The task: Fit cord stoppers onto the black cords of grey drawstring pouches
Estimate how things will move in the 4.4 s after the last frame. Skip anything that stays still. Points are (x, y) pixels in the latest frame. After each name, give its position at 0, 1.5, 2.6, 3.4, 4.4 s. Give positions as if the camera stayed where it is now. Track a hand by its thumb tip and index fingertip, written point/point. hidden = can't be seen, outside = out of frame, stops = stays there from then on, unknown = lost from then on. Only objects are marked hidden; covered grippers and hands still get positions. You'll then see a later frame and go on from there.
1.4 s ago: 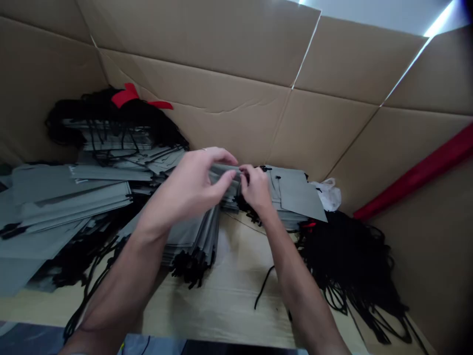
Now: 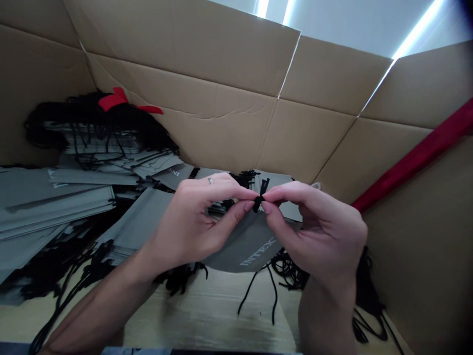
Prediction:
grey INTEX drawstring pouch: (245, 243) (242, 277) (248, 254) (251, 246) (249, 261)
left hand: (253, 204)/(263, 207) (240, 222)/(247, 223) unknown
right hand: (268, 202)/(265, 202) (256, 216)/(255, 214) (266, 211)/(267, 213) (267, 211)/(265, 215) (267, 212)/(261, 220)

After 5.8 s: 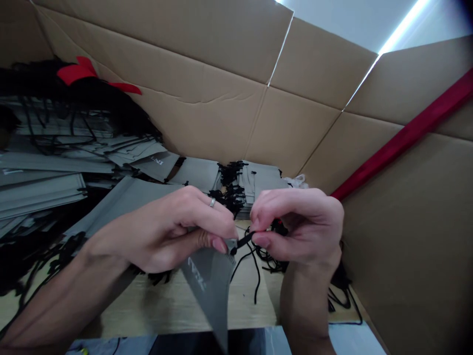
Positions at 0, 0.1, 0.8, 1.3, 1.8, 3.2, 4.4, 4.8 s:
grey INTEX drawstring pouch: (207, 281) (199, 283) (219, 242) (206, 244) (202, 296) (211, 218) (212, 234) (207, 233)
left hand: (224, 233)/(222, 255) (226, 231)/(220, 250) (232, 203)/(232, 217) (222, 203)/(218, 223) (229, 243)/(215, 274) (230, 166)/(207, 196) (229, 171)/(205, 198) (223, 169)/(195, 199)
right hand: (246, 232)/(256, 230) (243, 234)/(255, 224) (246, 206)/(247, 196) (239, 215)/(240, 210) (247, 240)/(255, 242) (228, 212)/(219, 222) (228, 209)/(226, 202) (225, 207)/(227, 215)

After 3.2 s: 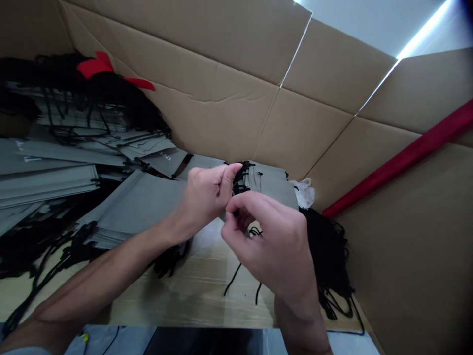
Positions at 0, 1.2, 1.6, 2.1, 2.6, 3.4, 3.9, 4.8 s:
grey INTEX drawstring pouch: (220, 216) (221, 232) (217, 230) (223, 215) (223, 219) (216, 263) (237, 250) (233, 249)
left hand: (241, 165)/(217, 194) (240, 170)/(215, 196) (235, 168)/(206, 196) unknown
right hand: (238, 211)/(229, 220) (237, 208)/(236, 201) (235, 206)/(235, 214) (241, 201)/(232, 202) (235, 205)/(232, 204) (257, 191)/(248, 192) (241, 192)/(237, 198) (247, 189)/(237, 187)

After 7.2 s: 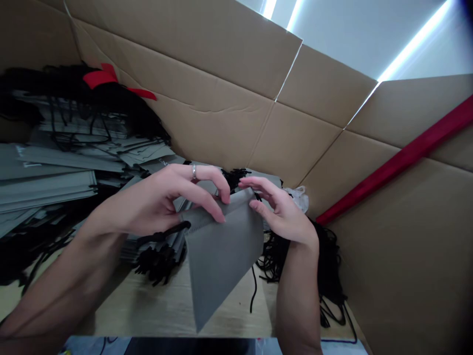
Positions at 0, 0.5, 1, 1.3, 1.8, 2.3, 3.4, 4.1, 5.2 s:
grey INTEX drawstring pouch: (220, 250) (217, 239) (236, 255) (242, 252) (229, 230) (228, 245) (214, 252) (227, 238) (212, 267)
left hand: (205, 214)/(226, 228) (249, 214)/(242, 216) (246, 202)/(245, 199) (247, 208)/(245, 198) (241, 205)/(239, 202) (243, 208)/(246, 207) (233, 208)/(241, 212) (237, 207)/(245, 211) (232, 211)/(235, 213)
right hand: (248, 201)/(240, 183) (240, 209)/(249, 199) (254, 199)/(246, 200) (252, 203)/(246, 203) (246, 208)/(243, 204) (254, 204)/(250, 204) (248, 206)/(238, 208) (248, 209)/(246, 205) (246, 211)/(243, 211)

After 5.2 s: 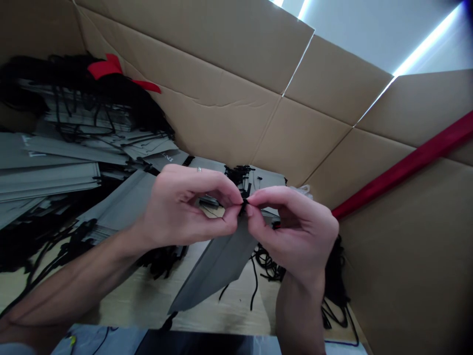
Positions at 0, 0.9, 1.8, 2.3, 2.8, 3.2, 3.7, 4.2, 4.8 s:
grey INTEX drawstring pouch: (216, 262) (233, 228) (224, 245) (238, 246) (236, 258) (227, 262) (241, 234) (238, 247) (241, 244)
left hand: (236, 207)/(241, 208) (244, 199)/(244, 203) (242, 205)/(243, 210) (242, 201)/(248, 204) (240, 208)/(240, 213) stops
right hand: (252, 206)/(249, 206) (253, 200)/(256, 194) (255, 207)/(253, 206) (258, 204)/(254, 202) (255, 209)/(253, 208) (255, 210)/(255, 210) (258, 207)/(250, 213) (260, 206)/(256, 211) (258, 208)/(254, 213)

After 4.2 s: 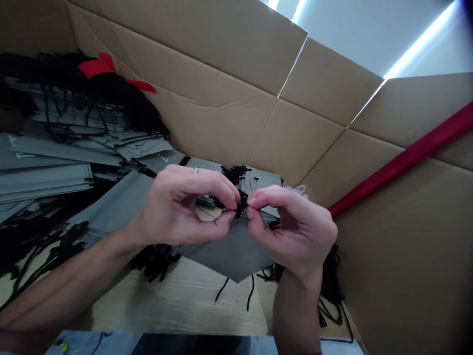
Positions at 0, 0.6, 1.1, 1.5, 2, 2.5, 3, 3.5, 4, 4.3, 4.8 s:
grey INTEX drawstring pouch: (233, 248) (236, 245) (233, 251) (238, 242) (238, 240) (238, 239) (231, 249) (233, 232) (216, 253) (204, 289) (207, 266)
left hand: (235, 211)/(236, 215) (234, 210)/(235, 214) (237, 212)/(236, 219) (240, 211)/(242, 206) (237, 210)/(242, 207) (240, 200)/(242, 199) (241, 206)/(243, 211) (242, 205)/(240, 212) (232, 209)/(235, 227) (230, 237)/(220, 253) (233, 213)/(222, 226)
right hand: (255, 207)/(251, 212) (253, 208)/(249, 214) (253, 211)/(252, 214) (256, 202)/(255, 203) (257, 200)/(254, 201) (256, 198)/(254, 197) (258, 199)/(257, 200) (260, 201)/(261, 199) (249, 222)/(254, 221) (249, 237)/(258, 230) (262, 206)/(253, 204)

